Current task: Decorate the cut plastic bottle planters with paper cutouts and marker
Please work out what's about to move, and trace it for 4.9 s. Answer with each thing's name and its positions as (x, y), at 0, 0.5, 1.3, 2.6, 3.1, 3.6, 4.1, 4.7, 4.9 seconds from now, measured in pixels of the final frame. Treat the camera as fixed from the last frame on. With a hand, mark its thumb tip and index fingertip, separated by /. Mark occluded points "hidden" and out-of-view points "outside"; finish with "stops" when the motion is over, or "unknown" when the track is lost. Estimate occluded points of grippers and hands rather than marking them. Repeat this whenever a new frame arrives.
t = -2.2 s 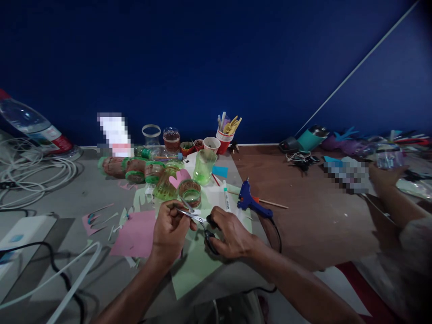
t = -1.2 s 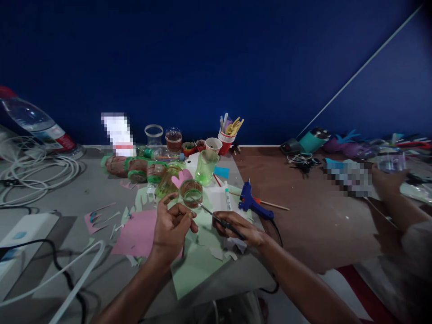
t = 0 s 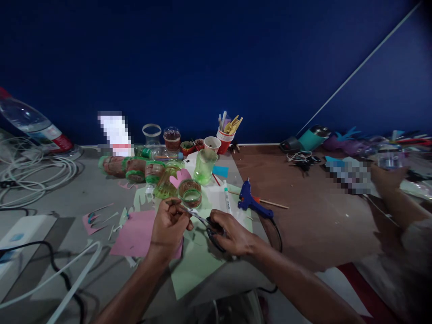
small pale green paper cutout: (183, 207) (172, 203) (177, 200) (190, 209) (188, 209) stops
left hand: (190, 212)/(178, 204) (190, 213)/(176, 199) (186, 206)/(179, 196) (187, 207)/(183, 208) (191, 209)/(185, 212) (189, 208)/(185, 211) (188, 210)/(185, 216) stops
right hand: (216, 237)/(220, 231) (213, 234)/(220, 230) (219, 223)/(223, 230) (214, 235)/(218, 231) (213, 234)/(217, 231) stops

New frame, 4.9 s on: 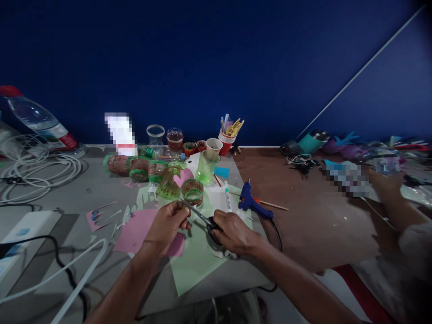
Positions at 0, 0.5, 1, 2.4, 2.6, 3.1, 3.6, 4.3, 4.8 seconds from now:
black-handled scissors: (207, 221) (228, 199) (220, 197) (220, 213) stops
small pale green paper cutout: (189, 209) (191, 209) hidden hidden hidden hidden (206, 199) stops
brown cut-bottle planter with green rims: (193, 193) (193, 193) (193, 193) (193, 193) (191, 192) (192, 199) (198, 206) (201, 210) (200, 211)
left hand: (192, 210)/(188, 216) (194, 206)/(190, 209) (191, 209)/(191, 213) (190, 208)/(184, 214) (191, 208)/(185, 201) (201, 212)/(195, 205) (203, 215)/(203, 207) (203, 215)/(206, 205) (204, 216)/(206, 204)
right hand: (213, 231)/(217, 233) (233, 203)/(231, 214) (221, 205)/(228, 211) (215, 202)/(210, 206) (209, 199)/(202, 203) (208, 191)/(207, 193) (210, 195)/(207, 200) (213, 196)/(209, 200) (211, 197)/(210, 200)

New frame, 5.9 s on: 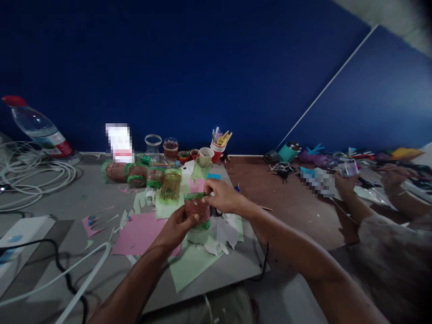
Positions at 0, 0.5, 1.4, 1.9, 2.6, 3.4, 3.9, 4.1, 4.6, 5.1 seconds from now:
brown cut-bottle planter with green rims: (198, 212) (199, 212) (199, 212) (200, 213) (198, 207) (190, 200) (190, 201) (191, 202) (195, 205) (195, 205)
blue hot glue gun: (238, 188) (238, 188) (238, 188) (238, 188) (238, 188) (238, 188) (244, 198) (241, 201) (244, 199) (248, 192)
left hand: (202, 213)/(202, 207) (201, 212)/(204, 205) (200, 211)/(204, 205) (200, 213)/(204, 207) (201, 211)/(202, 203) (191, 202)/(190, 199) (192, 203)/(192, 198) (193, 204)/(193, 197) (197, 208)/(197, 200) (197, 209)/(198, 202)
right hand: (207, 199)/(207, 195) (207, 200)/(205, 193) (208, 198)/(203, 202) (210, 203)/(204, 207) (220, 206)/(216, 207) (207, 224)/(206, 226) (237, 201)/(231, 196) (246, 203)/(244, 196) (249, 207)/(244, 196) (239, 206)/(234, 197)

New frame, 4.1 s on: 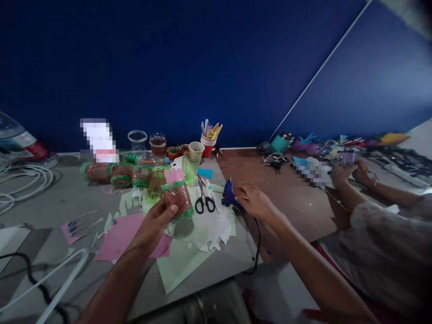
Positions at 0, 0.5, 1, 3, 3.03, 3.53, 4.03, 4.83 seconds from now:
blue hot glue gun: (232, 196) (235, 194) (235, 187) (215, 198) (215, 198) (214, 199) (219, 194) (234, 193)
right hand: (237, 198)/(236, 191) (241, 202)/(236, 190) (227, 203)/(222, 193) (209, 208)/(212, 212) (209, 208)/(212, 212) (208, 209)/(218, 214) (213, 204)/(211, 206) (228, 205)/(218, 202)

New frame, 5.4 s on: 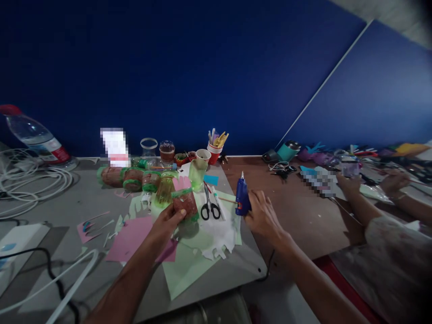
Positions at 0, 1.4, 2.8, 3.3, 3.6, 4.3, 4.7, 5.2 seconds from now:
brown cut-bottle planter with green rims: (185, 206) (185, 209) (190, 209) stops
blue hot glue gun: (242, 198) (242, 208) stops
left hand: (188, 209)/(188, 203) (187, 210)/(188, 205) (194, 213)/(192, 205) (196, 215)/(193, 211) (197, 215)/(192, 214) (198, 215)/(193, 213) (198, 215)/(190, 218) (197, 216)/(191, 217)
right hand: (250, 210)/(244, 194) (204, 225)/(203, 226) (204, 201)/(202, 190) (205, 204)/(202, 192) (205, 204)/(202, 193) (205, 204)/(202, 195) stops

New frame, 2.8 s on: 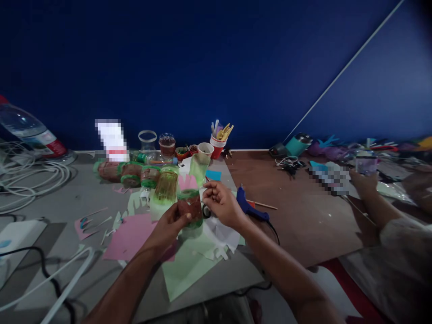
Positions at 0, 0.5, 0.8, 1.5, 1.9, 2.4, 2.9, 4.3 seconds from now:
brown cut-bottle planter with green rims: (190, 208) (192, 209) (193, 210) (192, 209) (193, 210) (193, 210) (192, 209) (179, 201)
left hand: (194, 213)/(193, 203) (196, 215)/(194, 210) (197, 215)/(192, 213) (198, 215)/(193, 212) (198, 215)/(189, 218) (198, 216)/(192, 217) (195, 213)/(194, 205) (178, 205)/(181, 197)
right hand: (205, 200)/(203, 187) (206, 202)/(203, 190) (206, 203)/(203, 191) (206, 203)/(203, 193) (207, 202)/(204, 194) (206, 203)/(204, 195) (214, 199)/(204, 201) (232, 178)/(235, 182)

